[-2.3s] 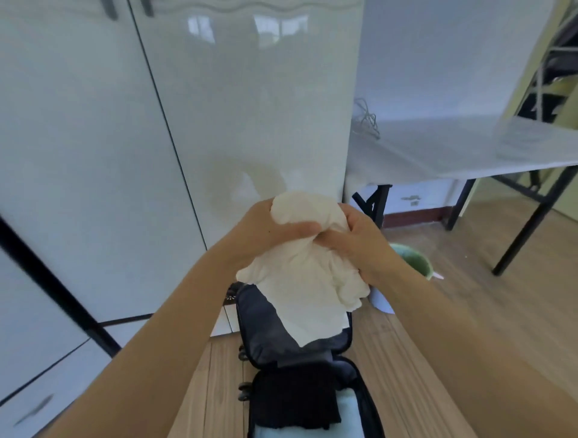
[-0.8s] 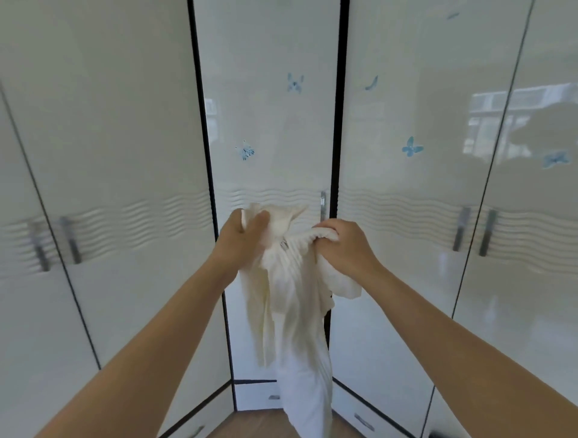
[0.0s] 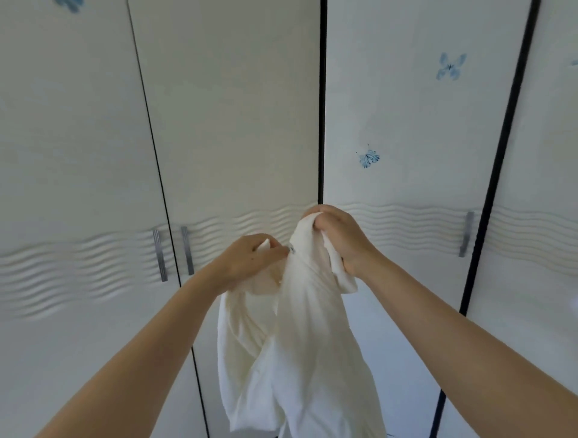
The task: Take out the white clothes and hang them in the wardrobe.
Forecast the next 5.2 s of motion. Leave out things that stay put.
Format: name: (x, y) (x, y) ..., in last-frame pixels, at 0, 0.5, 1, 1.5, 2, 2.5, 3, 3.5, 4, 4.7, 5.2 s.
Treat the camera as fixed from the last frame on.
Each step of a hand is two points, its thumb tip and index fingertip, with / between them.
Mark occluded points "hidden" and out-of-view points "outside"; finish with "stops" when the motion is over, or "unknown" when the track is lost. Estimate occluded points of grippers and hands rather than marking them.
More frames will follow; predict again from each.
white zip-up jacket: (298, 334) (219, 299) (207, 282) (205, 281) (208, 284) (189, 288) (163, 296) (154, 305) (155, 306) (159, 326) (241, 357)
white wardrobe door: (244, 199) (244, 199) (244, 199) (244, 199) (244, 199) (244, 199) (244, 199) (244, 199) (245, 199) (246, 212) (298, 218)
left hand: (288, 249)/(284, 257) (218, 243)/(206, 252) (200, 230)/(188, 231) (192, 233)/(173, 243) (193, 260)/(186, 256) (165, 226)/(162, 225) (163, 241)/(154, 239) (148, 238)/(140, 237) (150, 244)/(146, 240) (165, 241)/(158, 236) (246, 250)/(241, 249)
right hand: (315, 226)/(303, 225) (242, 200)/(249, 216) (221, 222)/(223, 230) (206, 222)/(205, 222) (200, 225)/(189, 211) (180, 231)/(175, 225) (164, 232)/(169, 233) (184, 243)/(192, 240) (185, 244)/(194, 247) (202, 258)/(210, 262) (294, 288)/(304, 290)

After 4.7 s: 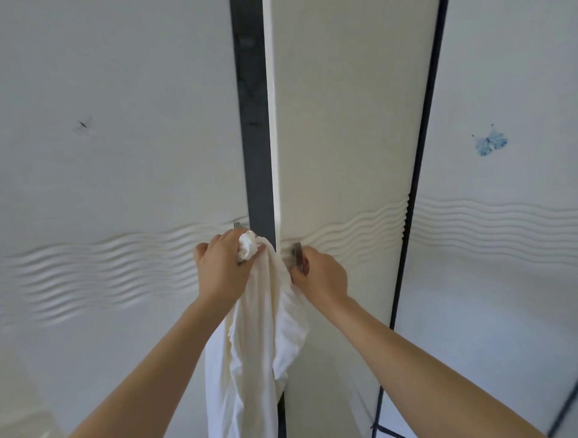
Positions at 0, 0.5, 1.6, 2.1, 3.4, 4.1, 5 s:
white zip-up jacket: (253, 339) (369, 405) outside outside (407, 317) (361, 295) (331, 242)
white wardrobe door: (341, 208) (418, 219) (522, 210) (538, 203) (448, 152) stops
left hand: (257, 239)/(249, 232) (370, 262)/(363, 260) (554, 278)/(559, 279) (560, 261)/(555, 263) (379, 207)/(372, 220) (369, 210)/(355, 218) (325, 174)/(335, 165)
right hand: (292, 259)/(300, 264) (420, 313)/(434, 316) outside outside (426, 222)/(434, 243) (366, 201)/(379, 214) (337, 187)/(343, 194)

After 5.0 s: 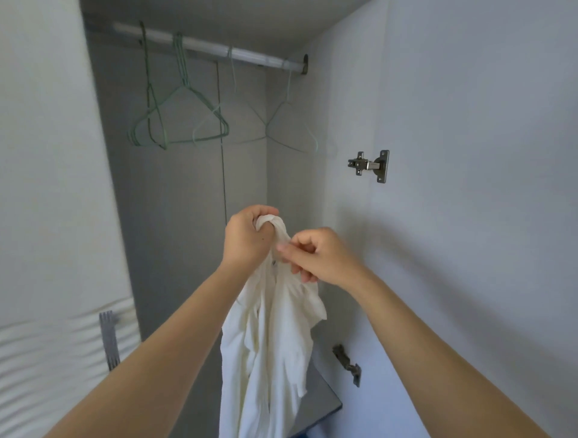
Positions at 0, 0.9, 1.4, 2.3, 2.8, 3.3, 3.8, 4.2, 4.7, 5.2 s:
white zip-up jacket: (268, 334) (262, 327) (265, 325) (280, 321) (273, 318) (269, 304) (279, 297) (278, 279) (255, 245) (265, 235)
left hand: (262, 223)/(276, 211) (249, 222)/(270, 215) (286, 233)/(277, 242) (286, 217)/(286, 226) (276, 221)/(275, 234) (255, 248)/(253, 233) (233, 223)/(224, 238) (255, 203)/(256, 210) (246, 167)/(250, 173) (251, 160)/(256, 166)
right hand: (276, 246)/(286, 258) (257, 279)/(266, 281) (277, 239)/(276, 239) (288, 246)/(285, 251) (283, 247)/(282, 244) (293, 211)/(293, 219) (290, 195)/(290, 198) (291, 194)/(294, 204) (279, 153)/(273, 154) (306, 135)/(317, 123)

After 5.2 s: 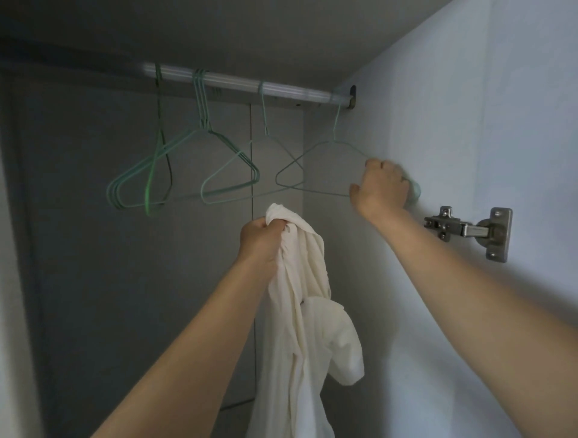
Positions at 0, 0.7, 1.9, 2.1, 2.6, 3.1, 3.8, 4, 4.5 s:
white zip-up jacket: (300, 330) (298, 325) (309, 362) (316, 388) outside (315, 437) outside outside outside
mint green wire hanger: (339, 170) (336, 173) (390, 255) (396, 262) (429, 230) (364, 317) (364, 369) (364, 394) (370, 410)
left hand: (282, 218)/(289, 227) (285, 214)/(292, 220) (308, 224)/(300, 240) (313, 233)/(306, 250) (301, 246)/(294, 261) (271, 189)/(256, 214) (228, 231)/(205, 255) (253, 250)/(237, 265) (299, 299)/(283, 306)
right hand: (358, 181)/(372, 165) (370, 183)/(368, 163) (364, 227)/(374, 253) (432, 213)/(395, 259) (506, 167)/(463, 240) (430, 306)/(410, 370) (397, 330)/(394, 350) (361, 319)/(363, 333) (313, 322)/(345, 327)

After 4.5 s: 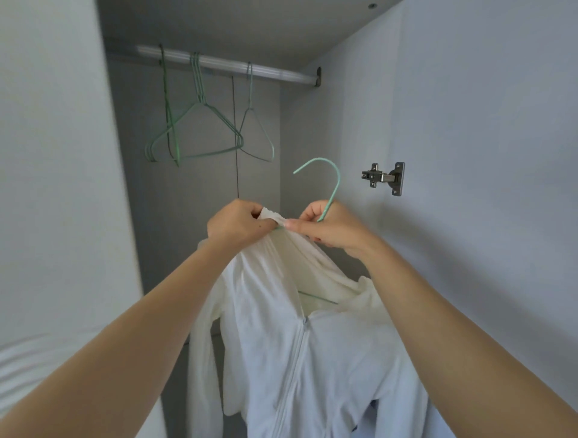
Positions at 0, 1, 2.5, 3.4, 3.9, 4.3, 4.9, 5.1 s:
white zip-up jacket: (303, 339) (313, 304) (308, 209) (309, 211) (301, 212) (302, 219) (311, 217) (307, 215)
mint green wire hanger: (312, 262) (305, 211) (293, 126) (291, 130) stops
left hand: (276, 216)/(266, 223) (287, 193)/(283, 203) (276, 171)/(264, 153) (286, 191)/(280, 177) (302, 196)/(294, 181) (293, 204)/(292, 197) (300, 191)/(290, 188) (294, 184)/(291, 189)
right hand: (283, 222)/(301, 226) (303, 187)/(303, 190) (307, 98)/(305, 91) (304, 109)/(299, 105) (293, 148)/(290, 148) (290, 184)/(283, 177) (290, 179)/(289, 179) (294, 180)/(297, 176)

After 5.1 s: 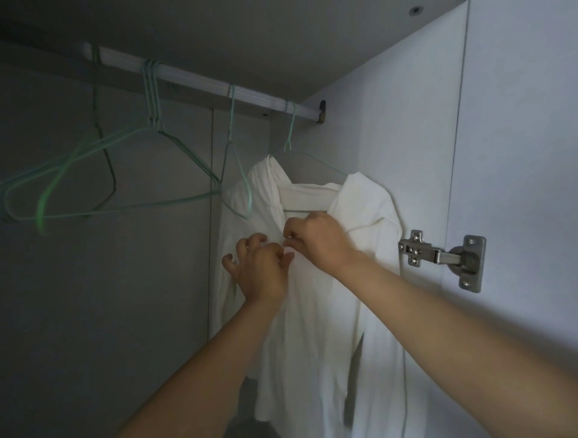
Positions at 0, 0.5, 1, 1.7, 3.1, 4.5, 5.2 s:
white zip-up jacket: (307, 298) (301, 300) (290, 293) (291, 289) (287, 292) (285, 289) (294, 310)
left hand: (288, 250)/(283, 256) (282, 256)/(278, 265) (268, 257)/(265, 265) (264, 256)/(260, 262) (298, 216)/(299, 214) (272, 266)/(260, 226) (277, 260)/(279, 274)
right hand: (289, 244)/(293, 239) (303, 246)/(298, 233) (337, 201)/(325, 179) (325, 177)/(320, 173) (311, 216)/(305, 187) (304, 180)/(301, 158) (324, 148)/(315, 156)

